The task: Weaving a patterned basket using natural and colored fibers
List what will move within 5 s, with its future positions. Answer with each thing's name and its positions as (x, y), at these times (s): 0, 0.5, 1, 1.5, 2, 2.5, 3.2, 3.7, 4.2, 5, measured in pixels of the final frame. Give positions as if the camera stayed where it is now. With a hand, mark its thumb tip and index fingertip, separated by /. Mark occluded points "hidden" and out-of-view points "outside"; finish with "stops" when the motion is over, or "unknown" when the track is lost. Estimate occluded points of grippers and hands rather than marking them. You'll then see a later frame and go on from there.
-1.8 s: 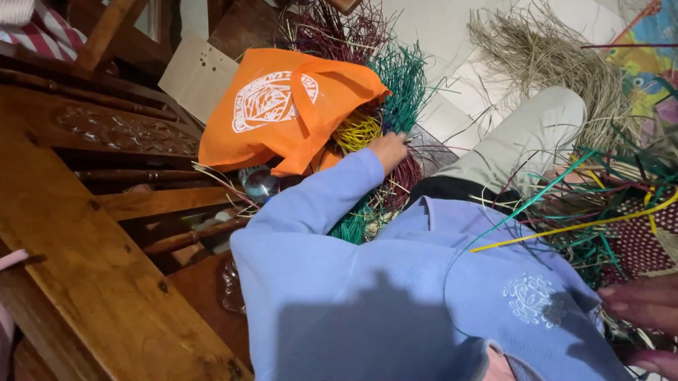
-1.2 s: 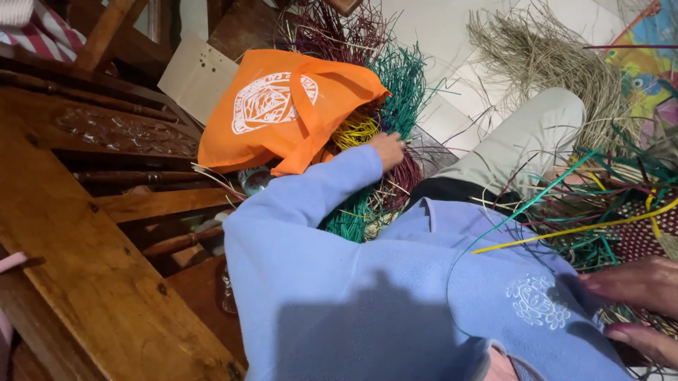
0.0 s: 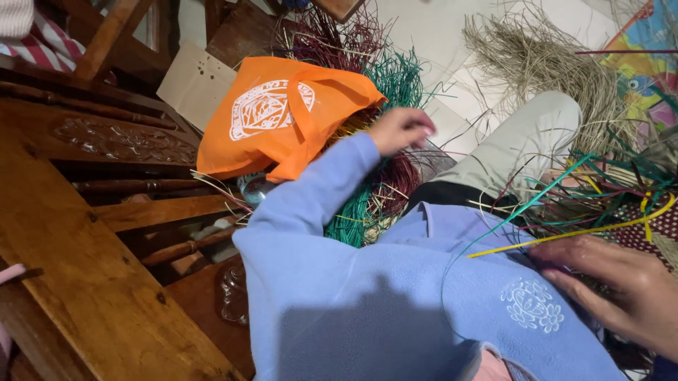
orange tote bag: (281, 114) (281, 114) (281, 114) (281, 114) (268, 112) (263, 109) (263, 114) (267, 111) (261, 110) (262, 111)
yellow fiber strand: (407, 142) (427, 165) (470, 191) hidden hidden hidden hidden hidden hidden hidden
left hand: (429, 132)/(435, 130) (513, 242)/(503, 231) (496, 197)/(499, 189) (426, 137)/(431, 132) (315, 111)/(317, 114) (336, 118)/(333, 107) (329, 121)/(336, 109) (359, 138)/(360, 136) (348, 140)/(355, 132) (352, 136)/(348, 130)
right hand: (548, 281)/(534, 256) (530, 254)/(517, 228) (540, 268)/(537, 246) (535, 272)/(531, 256) (527, 260)/(526, 246) (530, 255)/(524, 239) (529, 261)/(521, 249) (516, 257)/(502, 247) (508, 252)/(500, 242) (512, 255)/(508, 247)

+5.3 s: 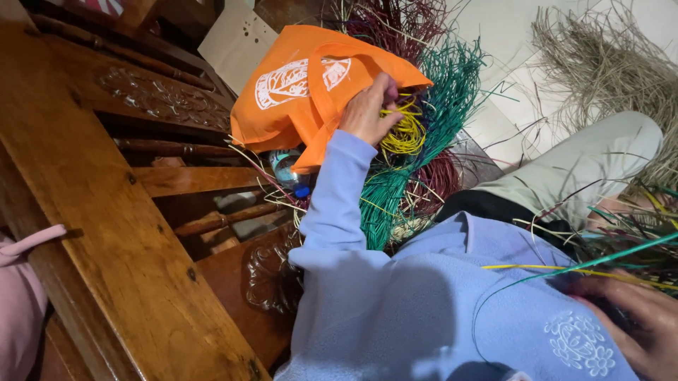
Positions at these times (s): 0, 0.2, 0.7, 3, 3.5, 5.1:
yellow fiber strand: (394, 112) hidden hidden hidden outside outside
left hand: (402, 116)/(393, 94) (400, 115)/(408, 104) (410, 121)/(404, 118) (586, 176)/(589, 164) outside outside
right hand: (577, 306)/(566, 291) (578, 309)/(566, 290) (594, 322)/(586, 305) unknown

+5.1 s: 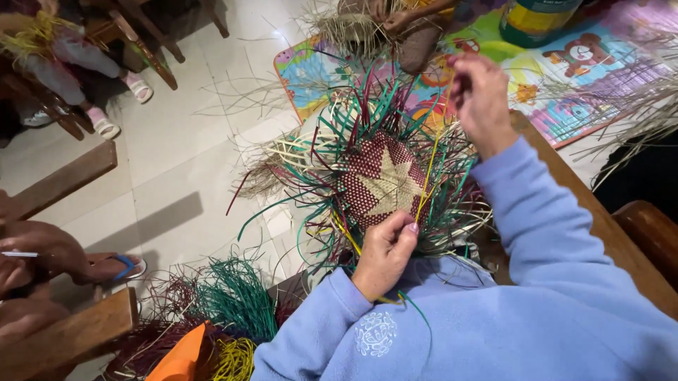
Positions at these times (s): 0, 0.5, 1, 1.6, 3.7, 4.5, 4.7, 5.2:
yellow fiber strand: (433, 153) (424, 187) (407, 170) (468, 164) (455, 216) (544, 29) (425, 149) (408, 179)
left hand: (414, 227)/(414, 237) (378, 259)/(378, 272) (370, 243)/(385, 256) (378, 226)/(392, 241) (393, 318)/(405, 330) (259, 280)/(299, 266) (378, 248)/(381, 214) (386, 234)/(376, 258)

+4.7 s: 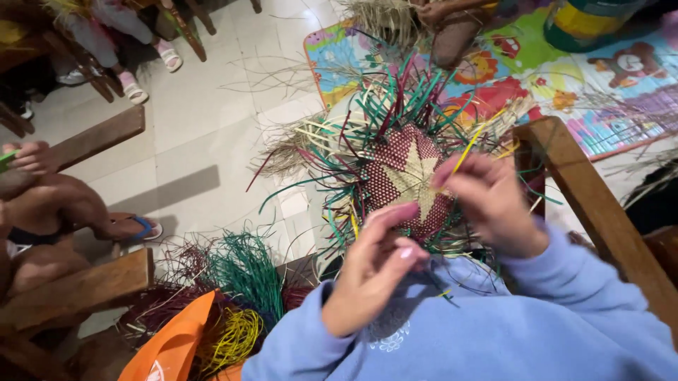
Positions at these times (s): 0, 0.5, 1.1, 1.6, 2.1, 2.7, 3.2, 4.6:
yellow fiber strand: (466, 151) (443, 180) (442, 189) (458, 168) (417, 209) (432, 304) (442, 293) (430, 184)
left hand: (408, 248)/(413, 214) (414, 234)/(401, 257) (422, 259)/(401, 280) (376, 286)/(369, 311) (362, 288)/(365, 313) (389, 265)/(392, 289) (389, 263)/(380, 291) (368, 280)/(356, 309)
right hand: (447, 181)/(442, 176) (416, 212)/(417, 211) (465, 123)/(475, 125) (552, 32)/(549, 31) outside (402, 269)/(385, 258) (394, 261)/(391, 255) (543, 28)/(543, 33)

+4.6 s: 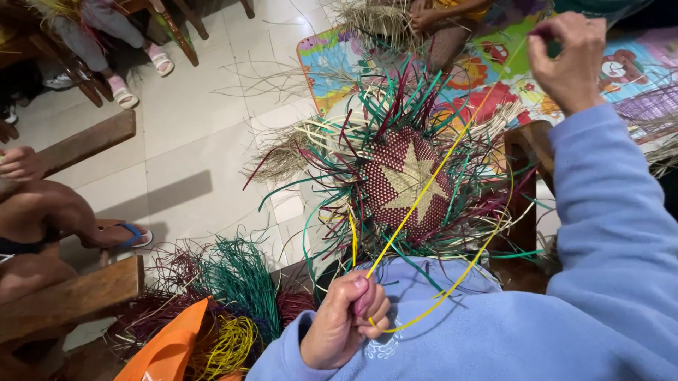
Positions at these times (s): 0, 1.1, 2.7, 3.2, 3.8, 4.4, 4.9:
yellow fiber strand: (429, 185) (468, 182) (380, 207) (411, 257) (467, 246) (434, 200) (358, 222)
left hand: (370, 280)/(359, 309) (401, 289)/(389, 299) (262, 329)/(270, 355) (399, 288)/(409, 293) (401, 282)/(397, 297) (337, 295)/(327, 315) (345, 234)/(337, 235)
right hand: (536, 34)/(535, 39) (410, 284)/(418, 276) (523, 75)/(519, 79) (429, 266)/(412, 243) (580, 189)/(549, 192) unknown

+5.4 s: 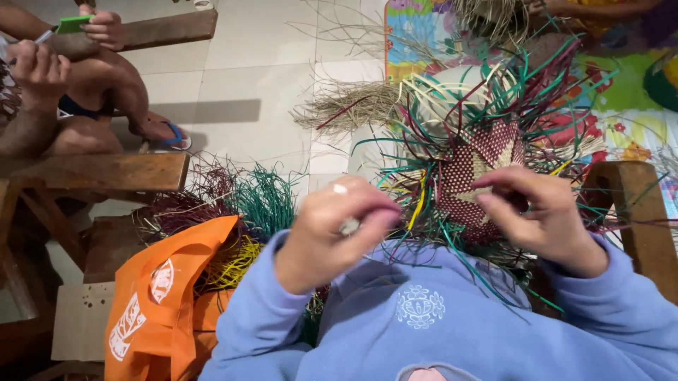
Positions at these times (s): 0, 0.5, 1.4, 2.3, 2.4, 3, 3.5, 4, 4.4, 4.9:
star-patterned woven basket: (479, 178) (483, 171) (481, 176) (477, 181) (477, 181) (484, 175) (494, 174) (505, 192) (505, 194) (506, 199)
yellow fiber strand: (556, 170) (510, 180) (512, 181) (505, 179) (505, 179) (507, 180) (598, 176) (541, 186) (551, 177) (507, 185)
left hand: (396, 212)/(400, 209) (446, 195)/(439, 201) (334, 129)/(327, 131) (430, 166)/(422, 161) (432, 169)/(420, 162) (443, 171)/(438, 176) (458, 176)/(441, 197) (478, 197)/(464, 179) (465, 200)/(458, 192) (438, 189)/(436, 193)
right hand: (483, 195)/(477, 186) (448, 201)/(439, 192) (441, 203)/(441, 203) (476, 187)/(454, 179) (477, 186)/(454, 179) (412, 225)/(413, 219) (575, 252)/(534, 237) (491, 208)/(518, 209) (491, 205)/(520, 203) (502, 192)/(516, 191)

